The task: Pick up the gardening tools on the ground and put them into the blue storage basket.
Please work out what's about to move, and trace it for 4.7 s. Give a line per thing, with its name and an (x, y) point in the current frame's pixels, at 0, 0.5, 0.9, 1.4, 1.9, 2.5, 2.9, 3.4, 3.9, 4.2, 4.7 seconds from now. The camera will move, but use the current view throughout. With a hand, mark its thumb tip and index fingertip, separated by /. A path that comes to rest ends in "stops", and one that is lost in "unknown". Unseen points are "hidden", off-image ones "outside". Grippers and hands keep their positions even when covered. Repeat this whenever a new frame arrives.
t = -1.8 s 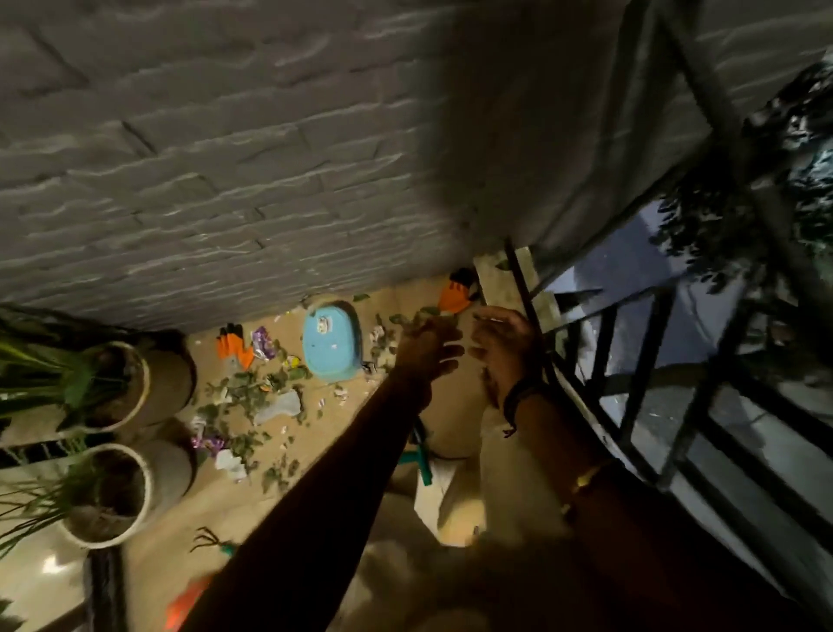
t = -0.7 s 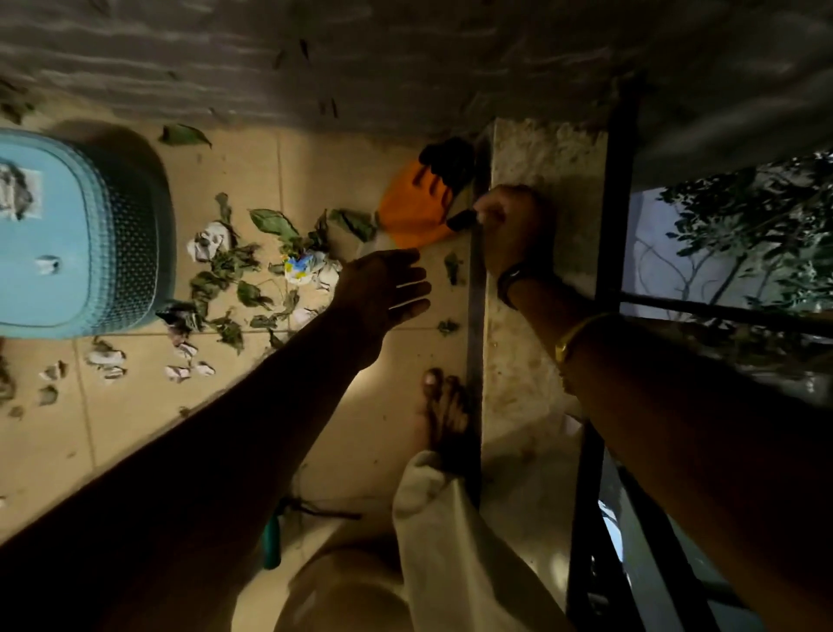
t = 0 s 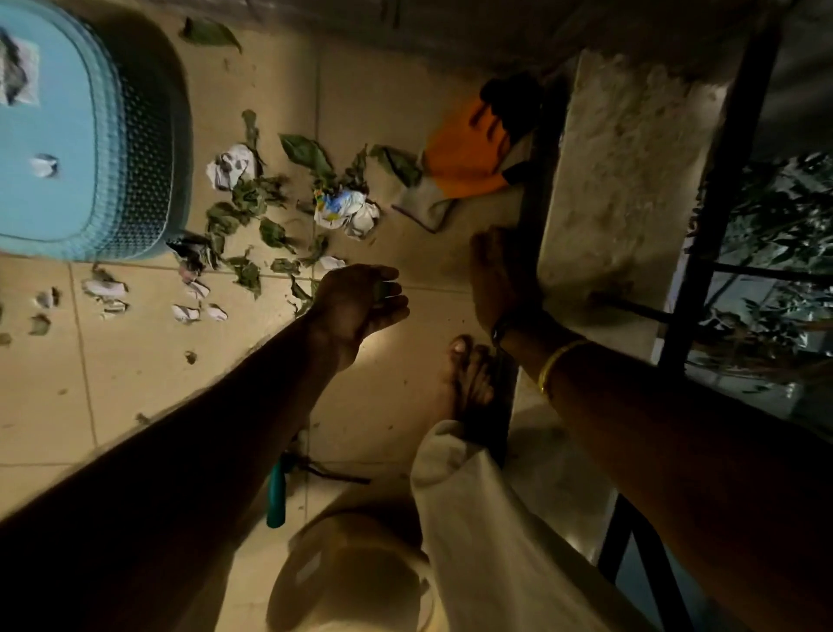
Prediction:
bunch of leaves and paper scraps: (344, 211) (344, 211) (344, 211) (293, 241) (231, 304) (200, 324) (194, 339) (184, 321) (179, 302) (152, 307) (119, 334)
clump of green leaves with crumpled paper: (243, 192) (243, 192) (243, 192) (243, 192) (243, 192) (243, 192) (243, 192) (243, 192) (243, 192) (243, 192) (193, 255)
left hand: (375, 278)/(398, 281) (375, 277)/(384, 275) (301, 223)/(312, 220) (246, 274)/(261, 273) (257, 280)/(268, 271) (218, 300)/(212, 282) (220, 314)/(207, 305) (197, 268)/(223, 267) (198, 272)/(203, 265) (172, 278)/(174, 268) (123, 308)/(138, 294)
right hand: (479, 276)/(482, 230) (367, 293)/(362, 283) (364, 181)/(365, 152) (315, 232)/(315, 221) (237, 317)/(248, 290) (309, 313)/(281, 221) (302, 290)/(293, 278) (196, 298)/(206, 295) (321, 188)/(317, 139) (304, 198)/(288, 197) (167, 277)/(167, 243)

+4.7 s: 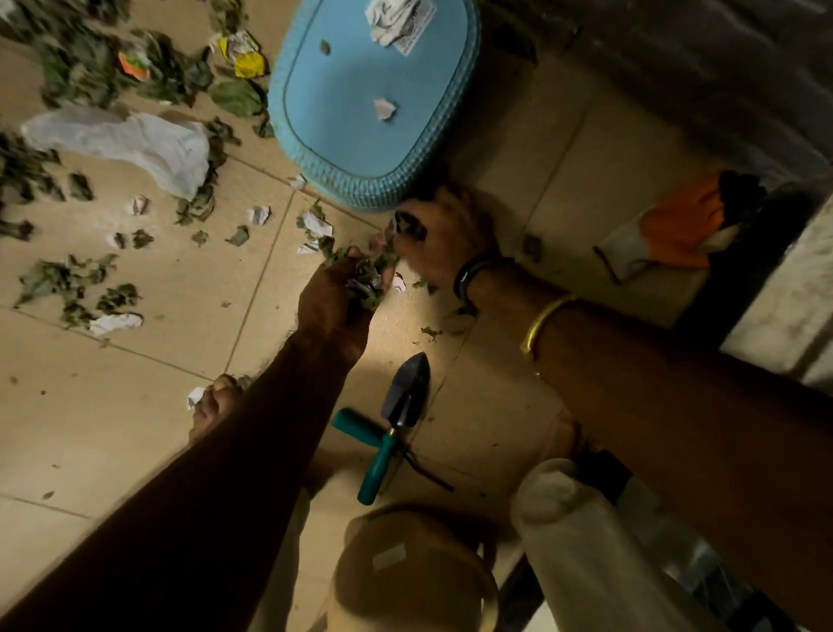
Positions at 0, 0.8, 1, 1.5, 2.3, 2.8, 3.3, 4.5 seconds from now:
bunch of leaves and paper scraps: (366, 280) (346, 327) (325, 350) hidden hidden hidden hidden outside
clump of green leaves with crumpled paper: (414, 227) (446, 271) (433, 288) hidden hidden hidden hidden outside
left hand: (361, 256)/(370, 246) (347, 301)/(347, 297) (320, 324)/(324, 313) unknown
right hand: (398, 240)/(400, 208) (461, 269)/(456, 264) (438, 303)/(442, 284) unknown

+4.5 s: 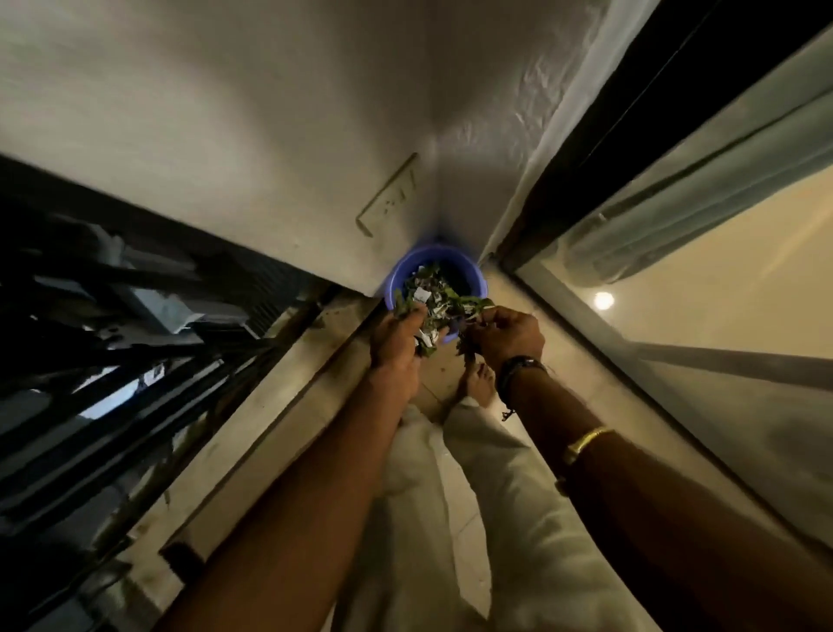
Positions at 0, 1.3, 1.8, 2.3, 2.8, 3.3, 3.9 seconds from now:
bunch of leaves and paper scraps: (427, 326) (440, 311) (440, 311) hidden hidden hidden hidden
left hand: (428, 313)/(423, 309) (564, 581)/(565, 577) outside outside outside outside outside
right hand: (467, 327)/(471, 322) outside outside outside outside outside outside

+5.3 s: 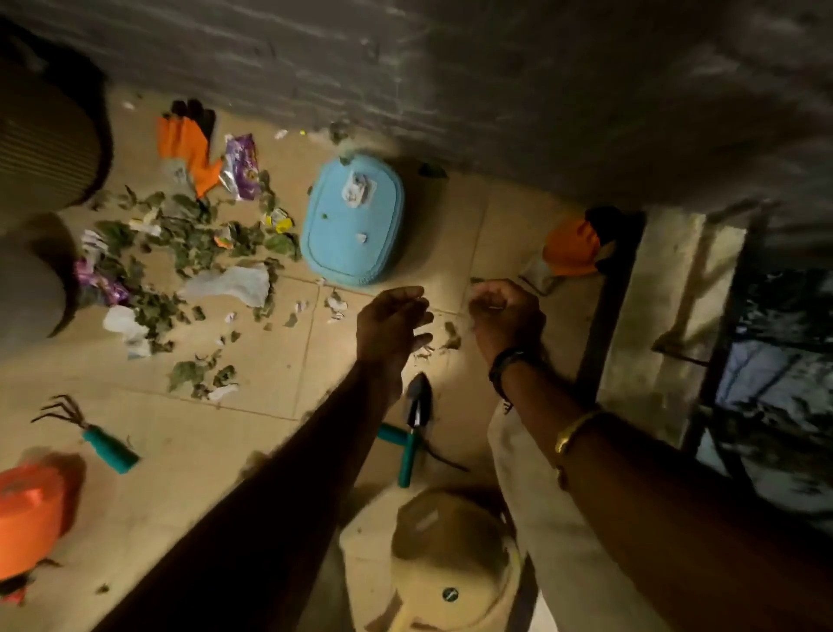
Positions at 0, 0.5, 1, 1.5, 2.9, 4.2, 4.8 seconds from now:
handful of crumpled white paper and leaf bits: (355, 189) (355, 189) (355, 189) (355, 189) (323, 287) (324, 298) (375, 355)
left hand: (418, 308)/(423, 296) (439, 277)/(436, 268) (416, 289)/(425, 275) (401, 279)/(411, 275) (317, 286)/(313, 274) (315, 299)/(309, 288) (365, 350)/(369, 342)
right hand: (477, 303)/(475, 289) (467, 271)/(459, 280) (432, 186)/(423, 166) (412, 276)/(411, 267) (341, 229)/(333, 226) (337, 232)/(335, 233) (400, 331)/(395, 330)

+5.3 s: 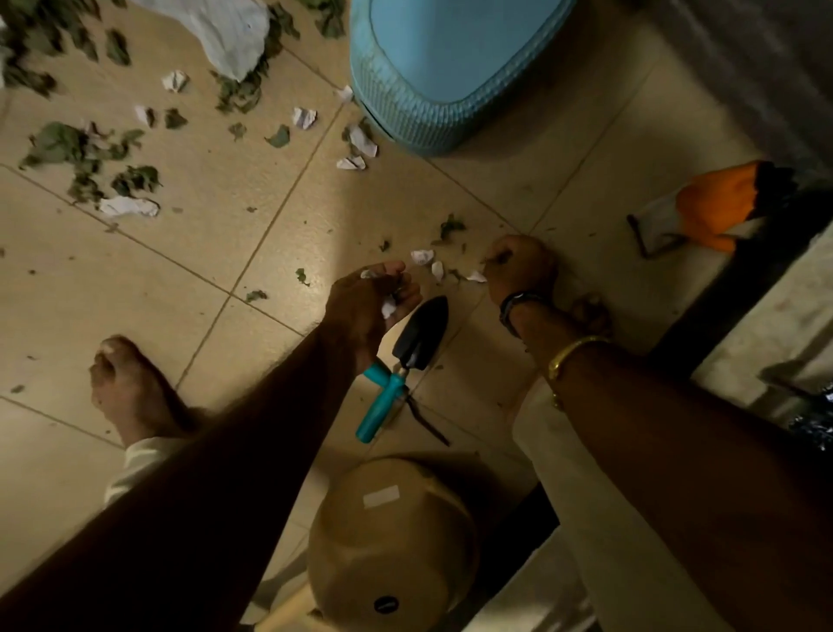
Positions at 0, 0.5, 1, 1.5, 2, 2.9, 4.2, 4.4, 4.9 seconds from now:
handful of crumpled white paper and leaf bits: (387, 298) (397, 283) (369, 292) (363, 277) (320, 295) (271, 249) (271, 215) (237, 195) (205, 223)
left hand: (395, 282)/(406, 271) (402, 268)/(414, 257) (363, 280)/(377, 270) (361, 261)/(365, 252) (310, 260)/(332, 253) (262, 228)/(262, 221) (235, 159)/(264, 169) (202, 176)/(206, 163) (169, 203)/(167, 185)
right hand: (492, 266)/(485, 258) (412, 281)/(415, 268) (406, 250)/(456, 230) (413, 239)/(416, 235) (327, 273)/(319, 262) (369, 242)/(357, 234) (240, 177)/(254, 138) (189, 165)/(204, 120) (271, 146)/(257, 155)

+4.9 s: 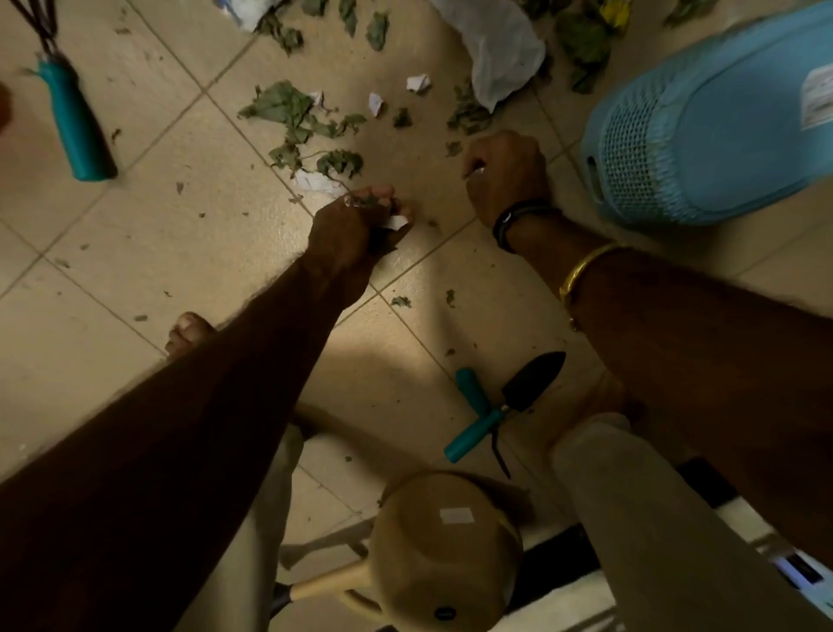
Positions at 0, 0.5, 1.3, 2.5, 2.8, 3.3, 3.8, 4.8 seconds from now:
handful of crumpled white paper and leaf bits: (388, 224) (361, 238) (256, 210) hidden hidden hidden hidden hidden
wilted leaves with white paper strip: (302, 137) (302, 137) (330, 200) hidden hidden hidden hidden hidden
left hand: (388, 210)/(393, 193) (359, 205)/(376, 190) (250, 201)/(249, 183) unknown
right hand: (483, 176)/(463, 178) (367, 199)/(351, 188) (356, 190)/(342, 184) unknown

